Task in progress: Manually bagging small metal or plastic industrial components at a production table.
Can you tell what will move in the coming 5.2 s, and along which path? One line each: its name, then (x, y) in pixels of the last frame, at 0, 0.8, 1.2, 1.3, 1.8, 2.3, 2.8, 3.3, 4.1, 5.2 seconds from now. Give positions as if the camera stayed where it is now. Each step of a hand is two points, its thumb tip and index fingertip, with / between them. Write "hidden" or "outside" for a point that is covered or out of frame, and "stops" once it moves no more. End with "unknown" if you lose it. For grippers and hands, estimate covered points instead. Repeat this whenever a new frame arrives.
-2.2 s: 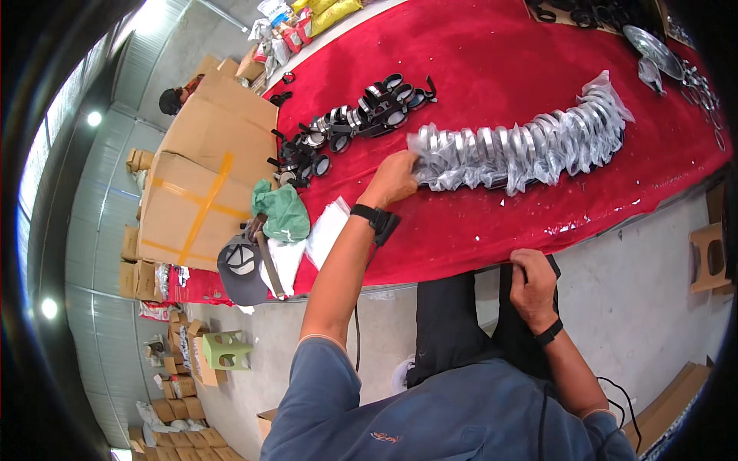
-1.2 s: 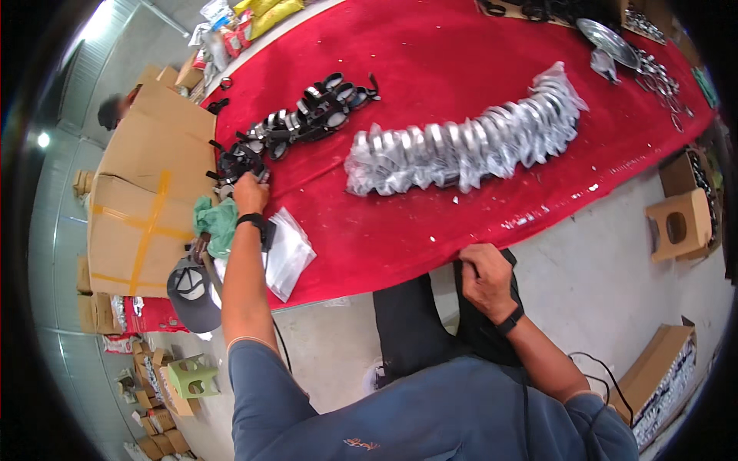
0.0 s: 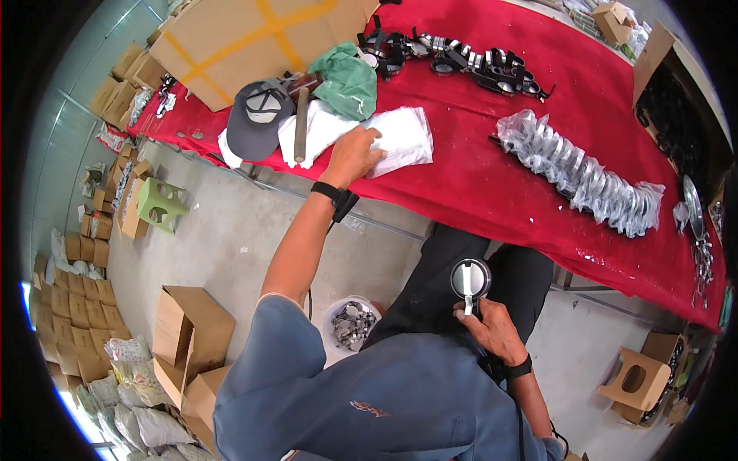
round metal lid with black handle: (469, 280) (499, 247) (503, 253) (505, 253) (508, 258) (582, 187) (589, 189) (572, 192) (586, 198) (529, 221)
small clear plastic bag: (399, 136) (391, 105) (398, 90) (392, 86) (373, 45) (501, 131) (534, 217) (520, 236) (525, 224) (520, 186)
left hand: (383, 155)/(377, 143) (376, 116)/(373, 115) (374, 92)/(369, 91) (372, 84)/(366, 83) (348, 47)/(341, 51) (456, 131)/(453, 138) (500, 207)/(486, 188) (506, 226)/(500, 211) (481, 211)/(481, 196) (486, 190)/(484, 181)
right hand: (460, 313)/(460, 309) (480, 278)/(474, 283) (484, 280)/(476, 286) (484, 281)/(477, 287) (486, 283)/(478, 289) (522, 217)/(521, 204) (525, 208)/(528, 206) (513, 215)/(513, 219) (526, 219)/(533, 225) (519, 246)/(515, 270)

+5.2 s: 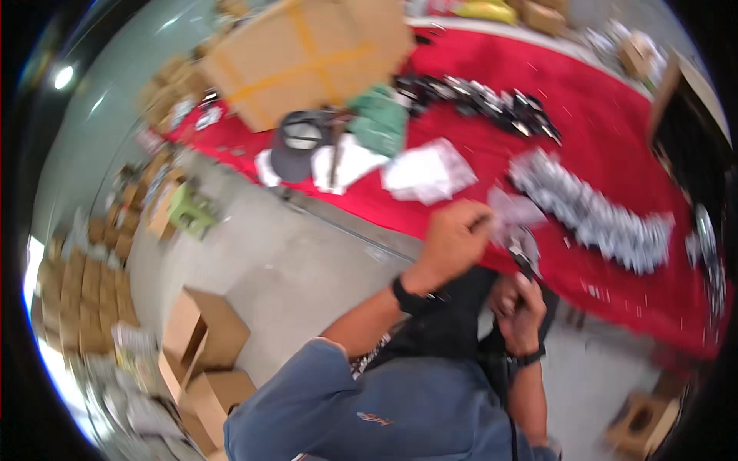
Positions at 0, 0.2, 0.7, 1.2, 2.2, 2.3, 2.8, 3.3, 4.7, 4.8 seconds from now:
round metal lid with black handle: (522, 247) (524, 246) (530, 247) (504, 262) (516, 233) (510, 226) (515, 145) (532, 170) (524, 169) (524, 169)
small clear plastic bag: (512, 214) (523, 219) (518, 240) (503, 258) (518, 243) (510, 236) (515, 148) (530, 168) (523, 168) (523, 168)
round metal lid with black handle: hidden hidden hidden hidden hidden hidden hidden hidden (425, 68) (410, 61)
left hand: (492, 223)/(491, 215) (488, 225)/(488, 217) (493, 240)/(500, 230) (493, 248)/(503, 243) (496, 275)/(491, 242) (491, 275)/(487, 247) (495, 174)/(486, 161) (502, 177)/(502, 171) (405, 67)/(407, 70) (388, 65)/(390, 69)
right hand: (521, 276)/(516, 298) (515, 276)/(507, 298) (503, 273)/(497, 293) (472, 286)/(483, 297) (481, 269)/(490, 251) (477, 270)/(482, 244) (540, 292)/(546, 284) (546, 302)/(549, 297) (526, 293)/(526, 290) (524, 290)/(524, 286)

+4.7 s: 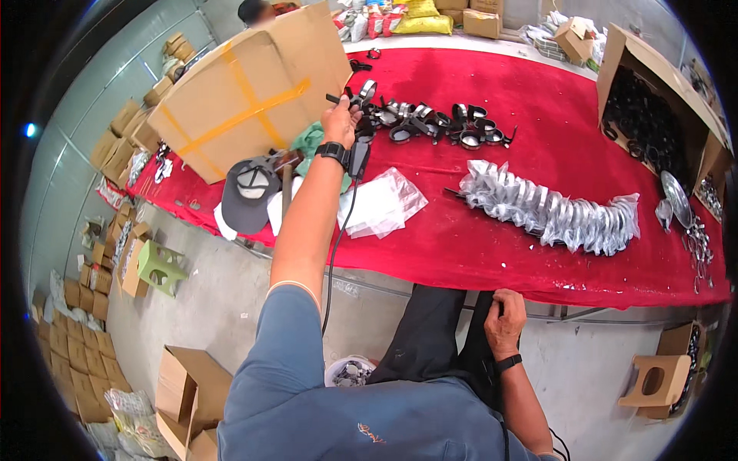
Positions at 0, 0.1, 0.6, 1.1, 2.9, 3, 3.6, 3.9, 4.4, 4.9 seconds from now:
round metal lid with black handle: (364, 93) (348, 89) (462, 220) (490, 253) (500, 221) (498, 222) (479, 233) (505, 226) (526, 226) (536, 234)
small clear plastic bag: (390, 201) (390, 201) (390, 201) (390, 201) (446, 242) (446, 244) (445, 262) (456, 263) (488, 252) (470, 249)
left hand: (344, 95)/(347, 98) (326, 96)/(329, 100) (422, 232)/(436, 233) (451, 282)/(454, 288) (445, 272)/(455, 265) (446, 274)/(455, 267) (450, 257)/(448, 261) (420, 238)/(421, 240) (444, 249)/(452, 242) (436, 246)/(437, 233)
right hand: (499, 300)/(498, 297) (497, 298)/(495, 295) (440, 265)/(442, 235) (467, 280)/(470, 269) (466, 253)/(477, 242) (467, 253)/(478, 243) (451, 273)/(466, 252) (471, 263)/(482, 239) (513, 265)/(509, 236) (509, 268)/(515, 242)

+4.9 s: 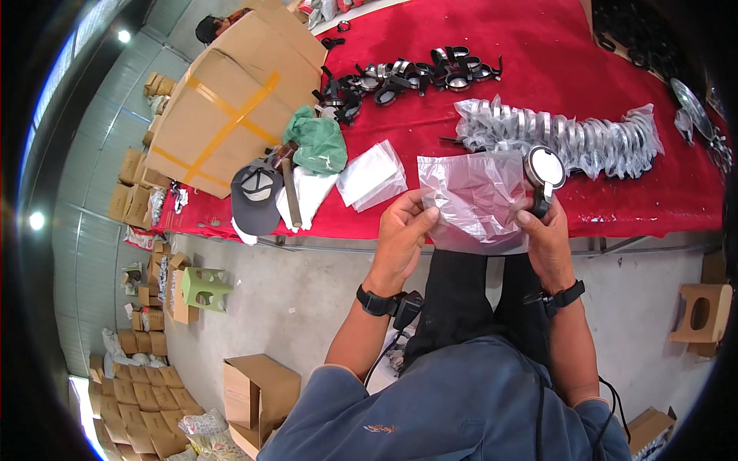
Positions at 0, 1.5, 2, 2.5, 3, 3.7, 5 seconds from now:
round metal lid with black handle: (544, 171) (508, 168) (499, 170) (490, 176) (512, 175) (480, 226) (456, 203)
small clear plastic bag: (474, 202) (448, 206) (462, 218) (448, 220) (452, 211) (458, 221) (452, 211)
left hand: (436, 206)/(436, 191) (397, 222)/(389, 221) (455, 228)/(447, 225) (451, 218)/(434, 215) (424, 205)/(419, 207) (449, 215)/(452, 210) (473, 255)/(478, 244)
right hand: (521, 215)/(524, 184) (474, 212)/(485, 189) (468, 215)/(478, 188) (463, 224)/(476, 200) (487, 212)/(498, 198) (526, 222)/(484, 193) (467, 238)/(460, 227)

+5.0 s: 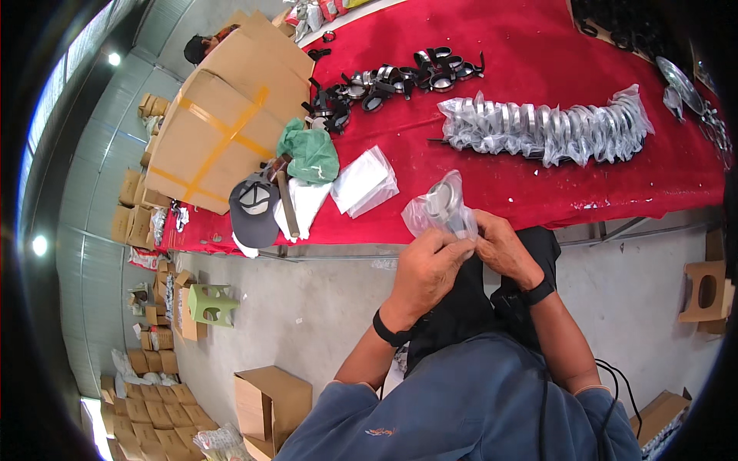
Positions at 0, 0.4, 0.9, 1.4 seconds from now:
round metal lid with black handle: (444, 203) (430, 203) (415, 178) (437, 123)
small clear plastic bag: (439, 211) (431, 206) (416, 187) (436, 118)
left hand: (464, 253)/(468, 241) (441, 232)/(444, 226) (433, 215)/(422, 197) (424, 135)/(433, 121)
right hand: (458, 236)/(451, 226) (452, 233)/(449, 220) (443, 235)/(444, 213) (518, 195)/(517, 187)

